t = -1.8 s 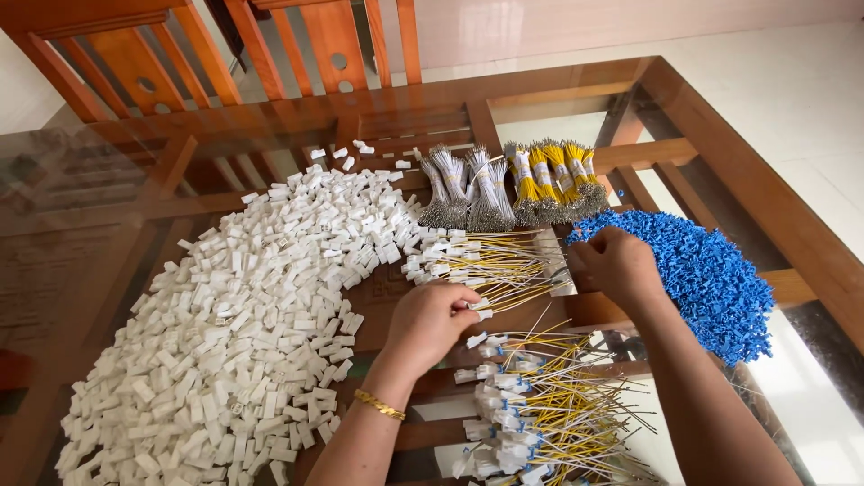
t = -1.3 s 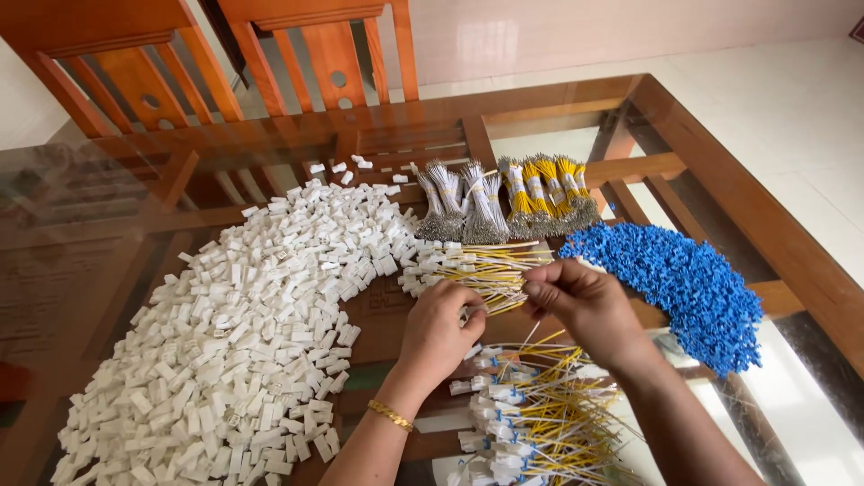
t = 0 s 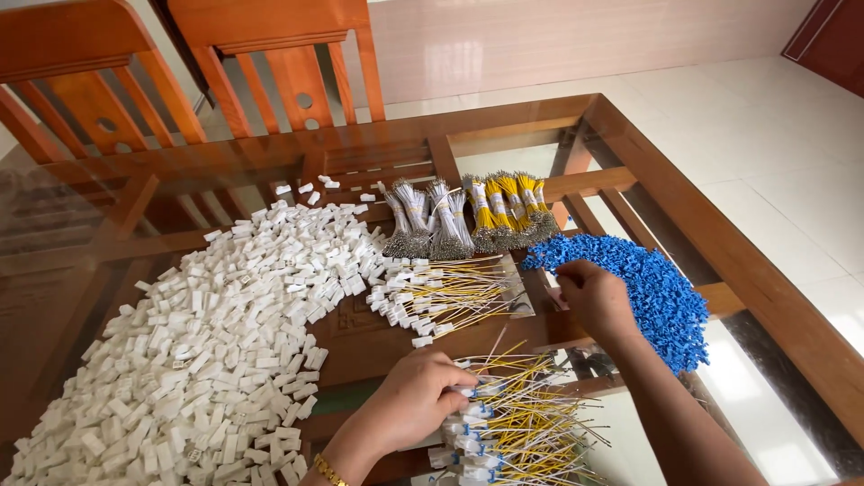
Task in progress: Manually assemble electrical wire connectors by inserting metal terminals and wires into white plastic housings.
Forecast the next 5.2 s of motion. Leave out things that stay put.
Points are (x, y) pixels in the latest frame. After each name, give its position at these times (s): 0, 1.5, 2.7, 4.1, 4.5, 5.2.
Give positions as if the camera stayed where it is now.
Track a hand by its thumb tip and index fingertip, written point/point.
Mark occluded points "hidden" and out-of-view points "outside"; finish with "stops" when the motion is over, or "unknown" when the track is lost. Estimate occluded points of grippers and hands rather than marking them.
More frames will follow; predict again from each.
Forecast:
white connector with yellow and white wires: hidden (488, 324) (481, 377) hidden hidden hidden
left hand: (466, 403)/(473, 387) (476, 353)/(481, 338) (472, 375)/(474, 378) (473, 358)/(476, 326) (472, 355)/(471, 327) (465, 343)/(466, 323)
right hand: (563, 283)/(559, 275) (501, 342)/(495, 328) (555, 284)/(545, 276) (484, 337)/(477, 323) (476, 342)/(466, 323) (479, 349)/(457, 328)

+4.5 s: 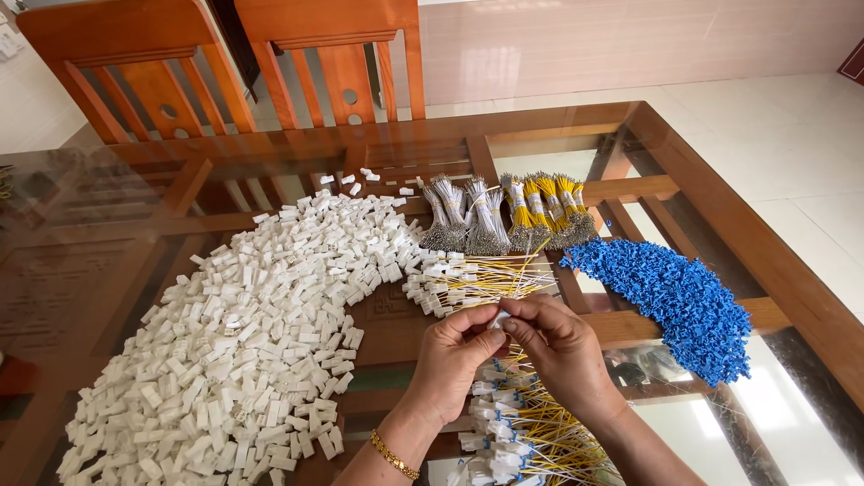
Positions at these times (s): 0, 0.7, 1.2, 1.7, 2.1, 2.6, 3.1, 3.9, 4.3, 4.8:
white connector with yellow and white wires: (505, 311) (500, 308) (517, 364) hidden hidden hidden hidden hidden hidden hidden
white connector with yellow and white wires: hidden hidden hidden (474, 318) (493, 303) (512, 308) (505, 312) hidden hidden hidden
left hand: (501, 338)/(502, 312) (495, 327)/(496, 308) (510, 383)/(516, 363) (467, 329)/(465, 321) (479, 318)/(485, 306) (510, 328)/(520, 311) (502, 327)/(513, 311) (446, 319)/(445, 301) (436, 314)/(440, 290) (442, 279)/(442, 273)
right hand: (506, 326)/(498, 306) (508, 333)/(488, 311) (563, 266)/(564, 265) (571, 275)/(571, 269) (548, 305)/(542, 297) (516, 321)/(508, 308) (508, 334)/(497, 312) (565, 264)/(573, 260) (568, 270)/(578, 272) (533, 259)/(531, 255)

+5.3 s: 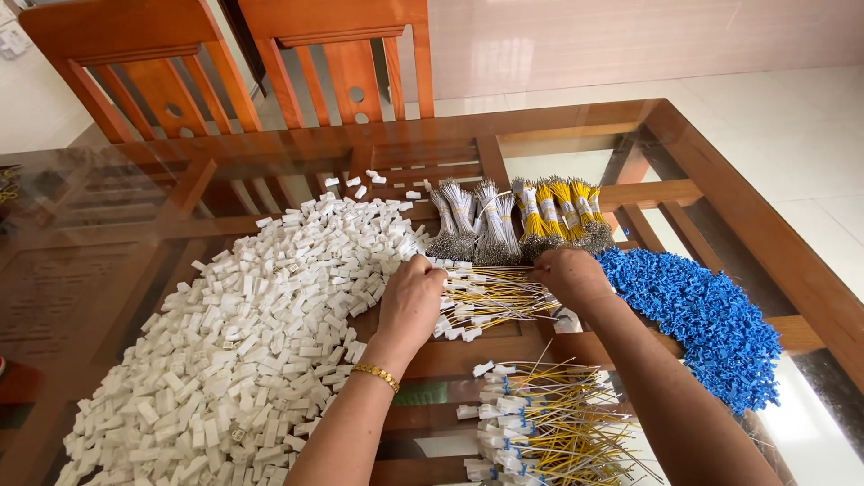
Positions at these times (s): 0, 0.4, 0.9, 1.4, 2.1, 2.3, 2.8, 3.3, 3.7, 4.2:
white connector with yellow and white wires: (462, 270) (447, 260) (479, 269) (478, 278) (483, 285) (486, 286) (516, 302) (530, 315) (525, 317) (528, 398)
small blue plastic clip: hidden hidden hidden hidden hidden hidden (520, 313) (526, 323) (516, 324) (530, 403)
left hand: (443, 286)/(444, 279) (430, 282)/(425, 262) (463, 300)/(464, 288) (464, 299)/(465, 290) (468, 306)/(469, 295) (474, 310)/(469, 295) (507, 319)/(511, 317) (528, 340)/(526, 327) (521, 337)/(521, 325) (523, 420)/(523, 395)
right hand: (534, 275)/(539, 272) (541, 261)/(546, 256) (554, 270)/(557, 272) (540, 284)/(535, 284) (542, 280)/(533, 273) (565, 251)/(573, 235) (530, 322)/(523, 310) (535, 332)/(522, 315) (523, 345)/(514, 324) (604, 283)/(604, 275)

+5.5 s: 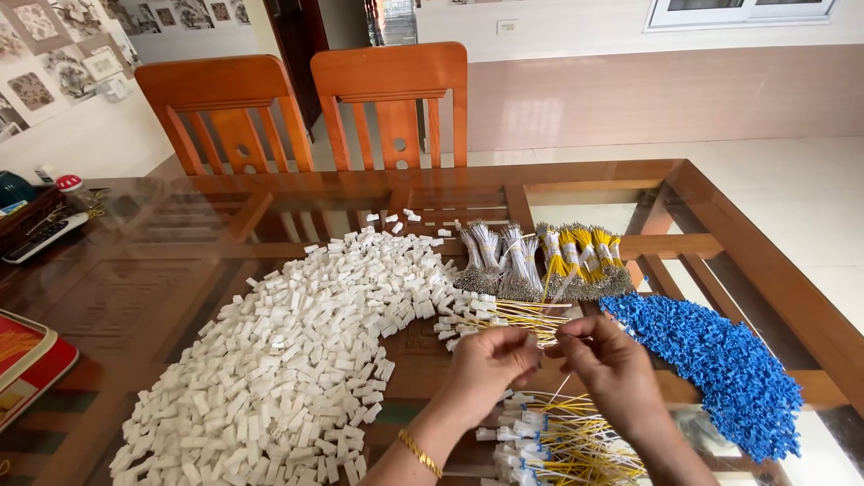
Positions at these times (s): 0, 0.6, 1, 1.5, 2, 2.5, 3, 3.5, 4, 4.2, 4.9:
white connector with yellow and white wires: (536, 333) (548, 352) (546, 352) (547, 354) (541, 355) hidden hidden hidden hidden hidden hidden
white connector with yellow and white wires: hidden hidden hidden hidden hidden hidden (495, 313) (523, 313) (542, 339) (530, 333) (538, 346)
left hand: (536, 351)/(542, 347) (543, 376)/(548, 360) (541, 376)/(548, 355) (542, 378)/(544, 357) (536, 373)/(544, 355) (505, 369)/(516, 374) (481, 316)/(481, 323) (513, 321)/(533, 321) (524, 364)/(532, 346) (515, 352)/(519, 346) (534, 363)/(545, 359)
right hand: (566, 350)/(561, 339) (556, 366)/(549, 356) (552, 367)/(544, 353) (551, 369)/(542, 358) (543, 373)/(531, 360) (618, 329)/(614, 321) (625, 323)/(630, 320) (553, 350)/(548, 337) (554, 356)/(545, 344) (566, 358)/(558, 343) (547, 360)/(538, 347)

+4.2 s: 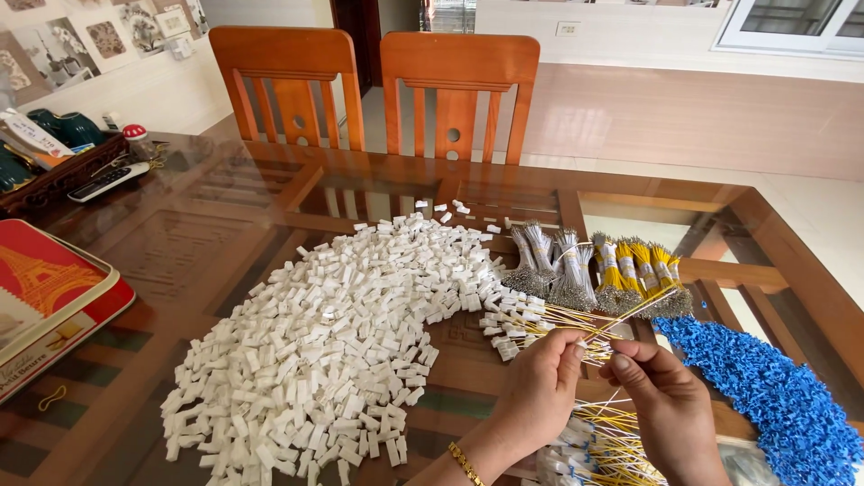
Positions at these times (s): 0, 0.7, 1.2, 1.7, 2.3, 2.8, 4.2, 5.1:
white connector with yellow and white wires: (597, 335) (598, 349) (578, 347) (605, 402) hidden hidden hidden hidden
white connector with yellow and white wires: hidden hidden hidden hidden (523, 335) (543, 359) (605, 355) (604, 373)
small blue plastic clip: (598, 355) (595, 356) (573, 351) (599, 402) hidden hidden hidden hidden
small blue plastic clip: hidden hidden hidden hidden hidden (654, 334) (602, 357) (594, 376)
left hand: (580, 351)/(583, 346) (598, 365)/(608, 362) (572, 361)/(581, 345) (596, 402)/(603, 405) (512, 347)/(519, 334) (539, 378)/(535, 362) (598, 372)/(603, 364) (586, 381)/(597, 375)
right hand: (621, 366)/(613, 350) (601, 365)/(592, 351) (576, 370)/(568, 342) (699, 362)/(693, 353) (685, 360)/(700, 365) (652, 345)/(659, 335) (607, 368)/(602, 354) (689, 352)/(701, 325)

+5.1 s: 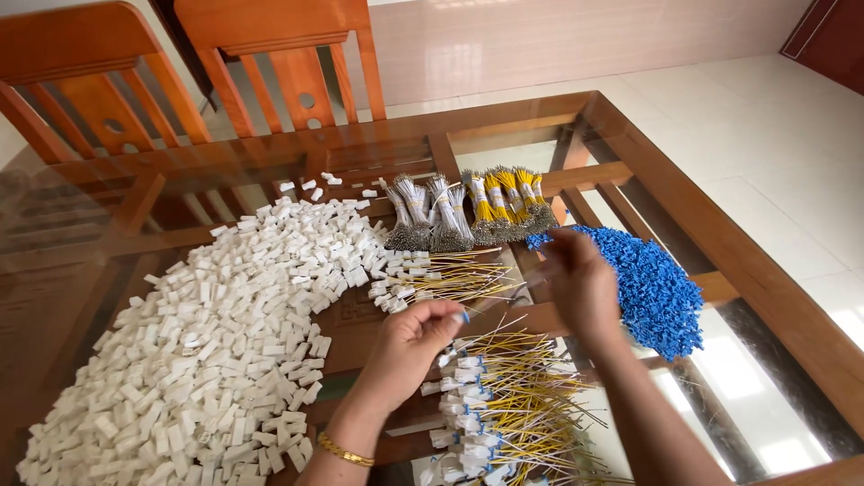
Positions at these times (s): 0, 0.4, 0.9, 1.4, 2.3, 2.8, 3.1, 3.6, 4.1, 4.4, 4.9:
white connector with yellow and white wires: hidden (406, 306) (406, 303) (422, 297) (460, 309) (471, 327) (477, 332) hidden hidden hidden hidden
white connector with yellow and white wires: hidden hidden hidden hidden hidden hidden hidden (430, 309) (427, 272) (449, 264) (460, 276)
small blue plastic clip: hidden hidden hidden (473, 307) (465, 311) (463, 332) hidden hidden hidden hidden hidden
left hand: (459, 325)/(469, 316) (402, 320)/(405, 306) (397, 318)/(392, 319) (417, 314)/(430, 295) (463, 328)/(460, 303) (458, 336)/(471, 327) (466, 345)/(472, 328) (429, 326)/(428, 311) (417, 281)/(428, 275) (428, 280)/(433, 267) (448, 293)/(449, 278)
right hand: (549, 264)/(554, 235) (557, 283)/(565, 280) (535, 267)/(527, 264) (485, 317)/(473, 305) (469, 322)/(453, 303) (551, 265)/(539, 252) (557, 259)/(557, 258) (548, 255)/(555, 255) (562, 263)/(560, 260) (553, 273)/(549, 263) (503, 283)/(508, 269)

